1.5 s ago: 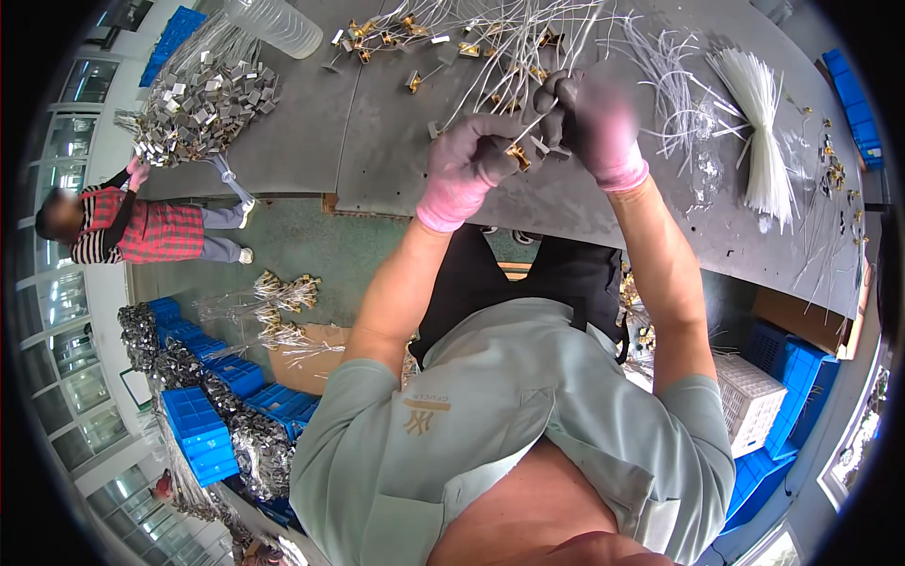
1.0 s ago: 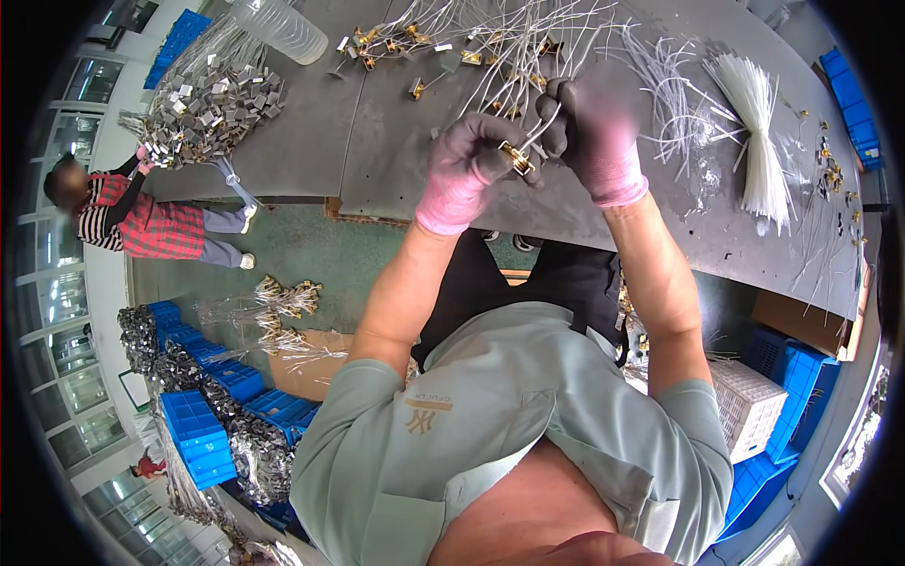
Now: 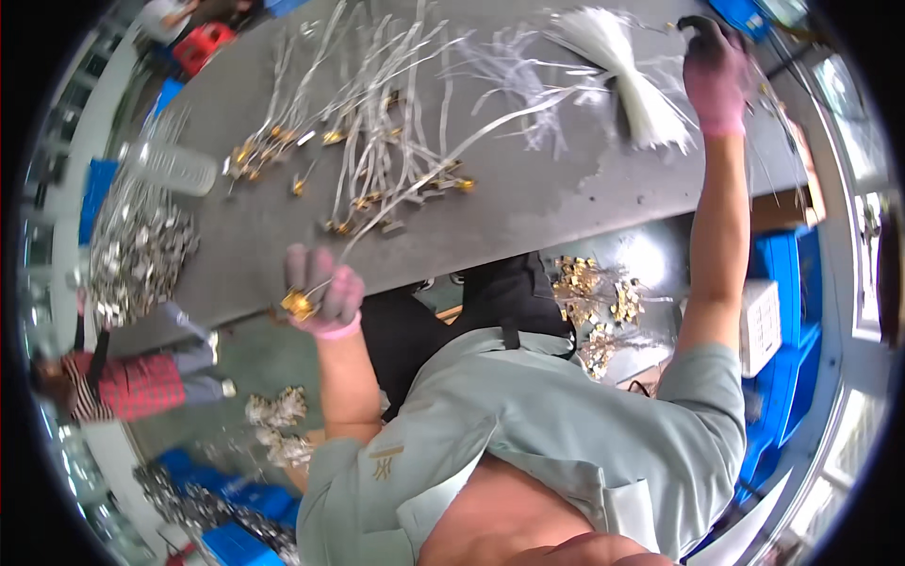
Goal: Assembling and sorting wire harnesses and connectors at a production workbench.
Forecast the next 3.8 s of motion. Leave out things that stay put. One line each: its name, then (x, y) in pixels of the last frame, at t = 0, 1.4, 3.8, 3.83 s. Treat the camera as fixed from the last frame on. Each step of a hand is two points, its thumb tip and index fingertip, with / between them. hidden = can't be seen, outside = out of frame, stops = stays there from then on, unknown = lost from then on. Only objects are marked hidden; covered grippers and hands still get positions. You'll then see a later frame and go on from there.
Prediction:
white wire with brass connector: (441, 164) (332, 154) hidden hidden
left hand: (302, 296)/(300, 294) (213, 311)/(219, 313) (313, 171)/(306, 157) (317, 173)/(311, 160)
right hand: (706, 35)/(694, 18) (559, 73)/(560, 61) (496, 114)/(494, 118) (495, 122)/(495, 125)

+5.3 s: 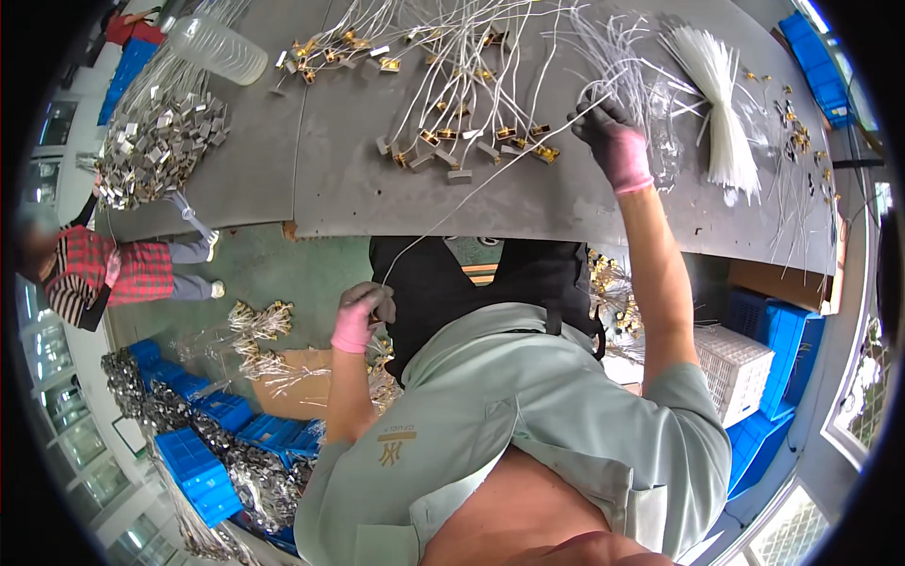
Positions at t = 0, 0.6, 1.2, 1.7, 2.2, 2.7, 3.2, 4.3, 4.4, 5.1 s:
white wire with brass connector: (488, 181) (480, 168) (523, 131) (529, 161) (490, 101) hidden hidden hidden hidden hidden
white wire with brass connector: hidden hidden hidden hidden hidden hidden (426, 33) (412, 184) (413, 185) (437, 186)
left hand: (376, 293)/(387, 298) (364, 287)/(376, 291) (431, 249)/(445, 256) (376, 200)/(419, 193) (423, 158)/(442, 151) (346, 134)/(334, 123) (383, 88)/(377, 76) (339, 340)/(337, 349) (339, 338)/(336, 347) (355, 322)/(350, 333)
right hand: (599, 106)/(590, 96) (610, 93)/(600, 93) (480, 179)/(474, 180) (448, 200)/(447, 206) (452, 142)/(455, 148) (657, 155)/(660, 152) (644, 151)/(629, 142) (470, 78)/(459, 78) (473, 81)/(462, 81) (508, 62)/(492, 63)

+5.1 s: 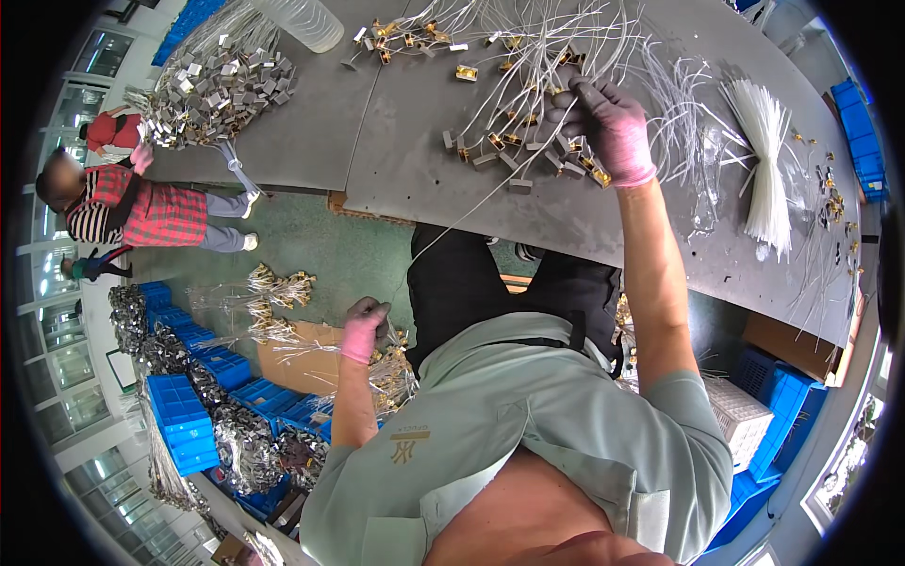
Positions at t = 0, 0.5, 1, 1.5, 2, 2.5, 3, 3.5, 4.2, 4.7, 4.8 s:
white wire with brass connector: (498, 188) (548, 155) (551, 99) hidden hidden hidden hidden hidden hidden hidden hidden
white wire with brass connector: (523, 47) (523, 47) (523, 47) (523, 47) (524, 44) (459, 104) (453, 165) (482, 165) (528, 119) hidden hidden
left hand: (385, 306)/(378, 316) (462, 268)/(454, 280) (473, 185)/(482, 178) (386, 171)/(375, 157) (483, 80)/(477, 73) (366, 222)/(375, 230) (361, 308)/(371, 321) (371, 297)/(379, 313) (443, 194)/(458, 195) (405, 184)/(396, 166) (399, 162)/(390, 149)
right hand: (587, 84)/(571, 82) (487, 237)/(482, 240) (492, 182)/(492, 188) (706, 191)/(714, 193) (689, 209)/(690, 200) (485, 162)/(472, 158) (555, 79)/(543, 75) (516, 112)/(506, 118) (461, 201)/(466, 208) (686, 163)/(698, 162) (691, 170)/(698, 173)

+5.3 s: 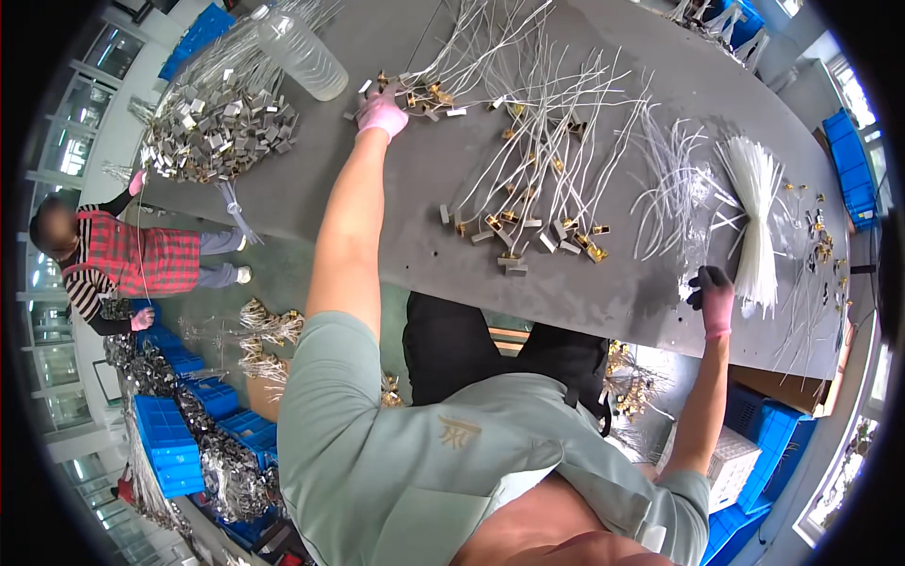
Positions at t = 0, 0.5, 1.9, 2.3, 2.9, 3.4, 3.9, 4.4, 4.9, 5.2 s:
white wire with brass connector: (438, 59) (451, 121) (473, 245) (541, 180) hidden hidden hidden hidden hidden hidden
white wire with brass connector: hidden hidden hidden hidden (444, 120) (380, 229) (500, 265) (508, 253) (523, 231) (541, 203)
left hand: (401, 112)/(393, 85) (406, 120)/(401, 121) (384, 347)/(377, 356) (459, 241)/(461, 253) (401, 188)/(388, 166) (343, 332)/(346, 340) (385, 365)/(383, 382) (381, 351)/(378, 371) (429, 321)/(427, 341) (450, 298)/(456, 312)
right hand: (703, 267)/(698, 268) (649, 236)/(636, 227) (491, 223)/(493, 234) (472, 252)/(473, 256) (692, 248)/(697, 242) (659, 250)/(654, 236) (572, 192)/(559, 180) (568, 202)/(555, 199) (483, 290)/(480, 286) (476, 279)/(486, 288)

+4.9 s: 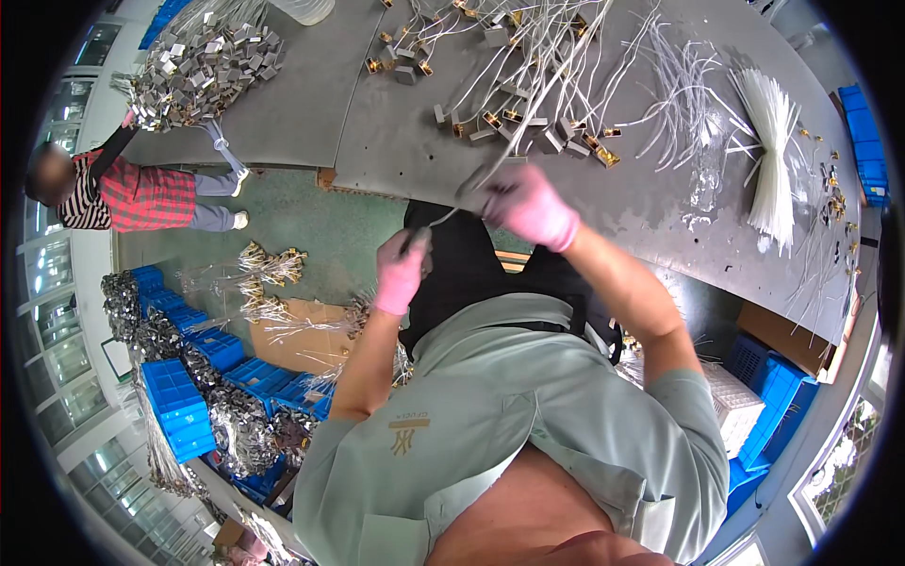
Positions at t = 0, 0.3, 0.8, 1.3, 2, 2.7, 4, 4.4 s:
white wire with brass connector: (520, 130) (538, 97) (609, 151) hidden hidden hidden hidden hidden
bundle of wires with brass connectors: (544, 78) (544, 78) (544, 78) (548, 73) (543, 84) (551, 68) outside outside
left hand: (423, 234)/(423, 258) (443, 204)/(451, 220) (460, 142)/(468, 124) (499, 75)/(477, 58) (539, 82)/(545, 84) (542, 129)/(540, 109) outside outside
right hand: (480, 190)/(476, 187) (470, 177)/(482, 188) (512, 152)/(513, 164) (610, 83)/(614, 86) (539, 116)/(552, 113) (565, 31)/outside (771, 208)/(776, 211) (752, 177)/(751, 175)

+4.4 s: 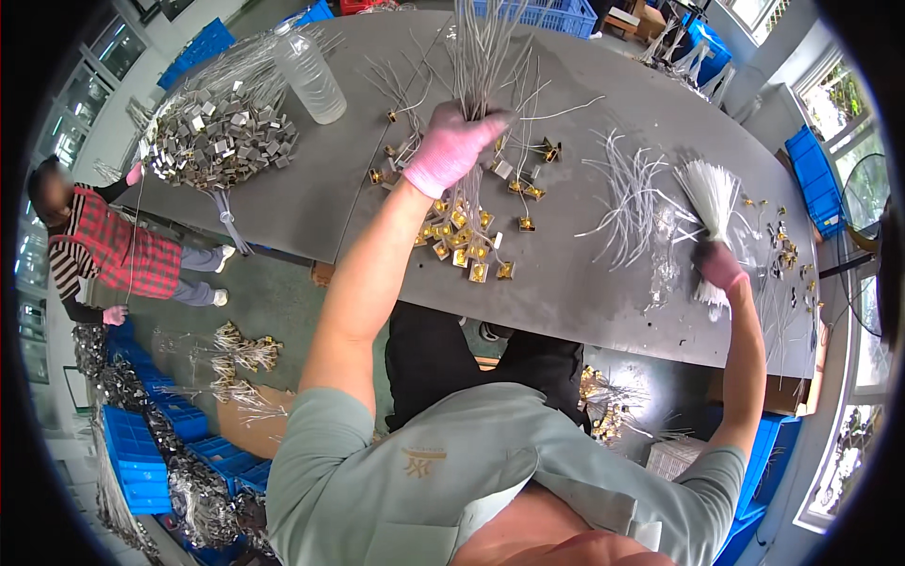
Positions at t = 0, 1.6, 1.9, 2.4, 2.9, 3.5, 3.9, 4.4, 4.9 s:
bundle of wires with brass connectors: (471, 120) (462, 123) (477, 122) (451, 126) (444, 126) (454, 142) (467, 130) (472, 146) (472, 145)
white tie strip: (707, 255) (432, 89) (450, 111) (457, 106) (444, 117) (413, 136) (457, 131) (458, 164) (441, 144)
left hand: (510, 119)/(509, 119) (483, 125)/(493, 135) (469, 109)/(480, 112) (449, 113)/(461, 111) (479, 136)/(465, 105) (457, 142)/(454, 134) (471, 135)/(464, 122) (482, 151)/(473, 140) (423, 144)/(438, 160)
right hand: (698, 260)/(698, 259) (496, 136)/(498, 133) (529, 115)/(517, 104) (463, 95)/(451, 91) (440, 118)/(414, 109) (472, 130)/(453, 117) (494, 134)/(472, 118) (504, 124)/(489, 128) (538, 139)/(533, 139)

